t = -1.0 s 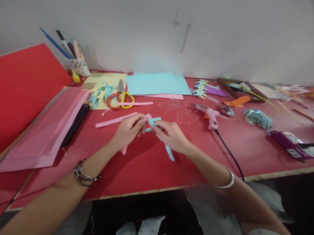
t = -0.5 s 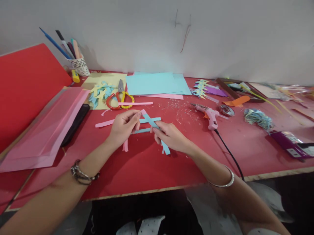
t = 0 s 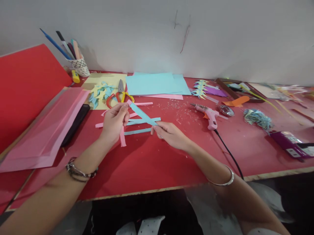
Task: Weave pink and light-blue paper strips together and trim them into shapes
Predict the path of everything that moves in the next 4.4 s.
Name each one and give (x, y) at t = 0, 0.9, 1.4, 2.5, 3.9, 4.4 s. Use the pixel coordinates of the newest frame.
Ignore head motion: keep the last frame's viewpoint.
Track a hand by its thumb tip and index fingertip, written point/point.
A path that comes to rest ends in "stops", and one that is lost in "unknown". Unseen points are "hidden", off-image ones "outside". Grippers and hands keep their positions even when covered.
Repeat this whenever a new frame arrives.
pink and light-blue paper weave: (132, 107) (146, 120) (152, 129) (158, 126) (138, 133) (136, 128)
left hand: (128, 105)/(126, 115) (142, 116)/(144, 123) (151, 127)/(151, 133) (157, 138)/(156, 139) (140, 129)/(137, 141) (138, 123)/(141, 129)
right hand: (154, 127)/(153, 136) (167, 117)/(168, 110) (154, 126)/(162, 135) (160, 131)/(167, 141) (157, 124)/(158, 131) (156, 123)/(155, 123)

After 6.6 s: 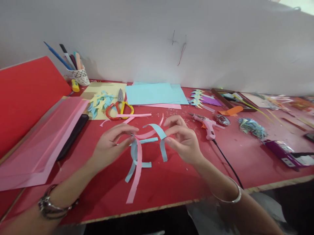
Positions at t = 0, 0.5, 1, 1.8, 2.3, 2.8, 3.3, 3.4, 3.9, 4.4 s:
pink and light-blue paper weave: (136, 139) (145, 145) (147, 145) (149, 143) (149, 139) (152, 135) stops
light-blue paper strip: (161, 134) (153, 134) (147, 136) (150, 141) (149, 146) (155, 146) (155, 149) (154, 150) (154, 149) hidden
left hand: (133, 136)/(136, 133) (137, 142)/(143, 143) (137, 143)/(143, 144) (140, 141)/(144, 143) (143, 136)/(145, 137) (145, 133)/(150, 134) (145, 133)/(150, 133) (145, 132)/(150, 132) stops
right hand: (164, 137)/(164, 140) (154, 143)/(155, 147) (153, 142)/(153, 146) (152, 141)/(151, 141) (152, 135)/(151, 137) (155, 132)/(154, 135) (154, 132)/(153, 134) (154, 133)/(151, 135) (153, 132)/(149, 133) (153, 132)/(148, 132)

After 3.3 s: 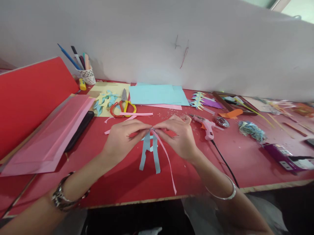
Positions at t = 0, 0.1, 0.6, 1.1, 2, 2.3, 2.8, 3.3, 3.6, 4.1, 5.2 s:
pink and light-blue paper weave: (151, 133) (151, 132) (149, 130) (150, 131) (150, 131) (150, 131) (149, 134) (150, 131) (153, 129) (156, 124) (152, 134)
left hand: (146, 129)/(151, 129) (146, 128)/(151, 128) (145, 128)/(149, 128) (145, 129)/(149, 127) (148, 129)/(150, 127) (149, 129)/(150, 130) (148, 131)/(149, 132) (148, 135)/(139, 147) (145, 144)/(133, 156) (128, 138)/(125, 146) (151, 132)/(149, 134)
right hand: (155, 128)/(153, 131) (155, 129)/(152, 131) (154, 128)/(150, 129) (154, 128)/(149, 128) (155, 129)/(151, 131) (153, 128)/(151, 131) (153, 131)/(153, 133) (156, 127)/(160, 140) (162, 121)/(165, 135) (163, 119)/(168, 131) (153, 131)/(151, 130)

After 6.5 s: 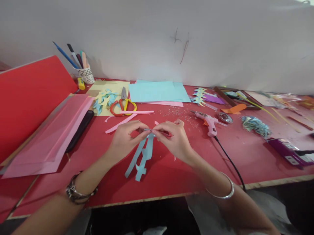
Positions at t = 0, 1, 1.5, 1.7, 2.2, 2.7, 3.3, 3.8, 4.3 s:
pink and light-blue paper weave: (150, 134) (130, 125) (139, 129) (141, 132) (142, 132) (140, 130) (141, 134) (141, 138) (142, 141)
light-blue paper strip: hidden (141, 137) (150, 131) (151, 130) (169, 127) (181, 114) (177, 115) (176, 116) (196, 106)
left hand: (150, 131)/(149, 134) (135, 121)/(128, 122) (142, 126)/(138, 125) (143, 131)/(145, 126) (143, 129)/(147, 122) (141, 127)/(144, 119) (143, 132)/(146, 126) (144, 135)/(146, 135) (144, 137)/(143, 140)
right hand: (153, 130)/(151, 136) (155, 139)/(155, 135) (159, 134)/(157, 134) (160, 132)/(157, 134) (168, 122)/(171, 129) (179, 113)/(175, 112) (175, 116)/(172, 114) (176, 116)/(170, 122) (196, 102)/(192, 106)

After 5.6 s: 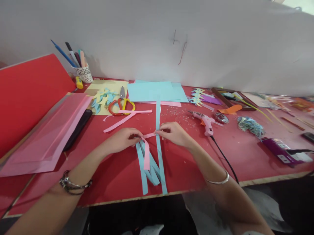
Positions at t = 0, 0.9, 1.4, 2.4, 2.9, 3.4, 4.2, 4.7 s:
light-blue paper strip: (158, 134) (152, 134) (150, 135) (153, 137) (153, 140) (152, 140) (152, 141) (156, 134)
left hand: (142, 138)/(143, 141) (148, 140)/(145, 143) (148, 139)/(146, 142) (150, 139)/(149, 143) (150, 139)/(148, 142) (149, 139)/(147, 142) (150, 140)/(149, 143) (150, 136)/(149, 134)
right hand: (156, 132)/(161, 139) (154, 132)/(148, 135) (152, 136)/(148, 139) (150, 140)/(148, 134) (154, 139)/(151, 136) (158, 140)/(158, 143) (156, 141)/(156, 146) (157, 131)/(160, 138)

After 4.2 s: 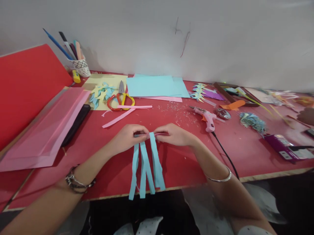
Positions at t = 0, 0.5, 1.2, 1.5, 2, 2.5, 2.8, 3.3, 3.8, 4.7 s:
pink and light-blue paper weave: (147, 141) (147, 134) (145, 131) (145, 131) (146, 129) (146, 126) (146, 128) (148, 129) (148, 129) (148, 131)
light-blue paper strip: (152, 136) (156, 130) (150, 126) (149, 126) (151, 125) (153, 123) (154, 127) (154, 132) stops
left hand: (150, 135)/(148, 139) (149, 132)/(149, 129) (149, 131)/(145, 116) (147, 125)/(146, 126) (146, 124)/(142, 130) (141, 119)/(142, 124) (144, 122)/(145, 124) (146, 124)/(146, 127) (146, 123)/(147, 126) (151, 130)/(149, 130)
right hand: (156, 137)/(155, 142) (157, 127)/(160, 134) (157, 122)/(160, 131) (157, 123)/(160, 131) (160, 122)/(160, 128) (158, 121)/(159, 129) (157, 122)/(151, 122) (152, 125)/(155, 134) (153, 124)/(154, 132) (152, 125)/(156, 135)

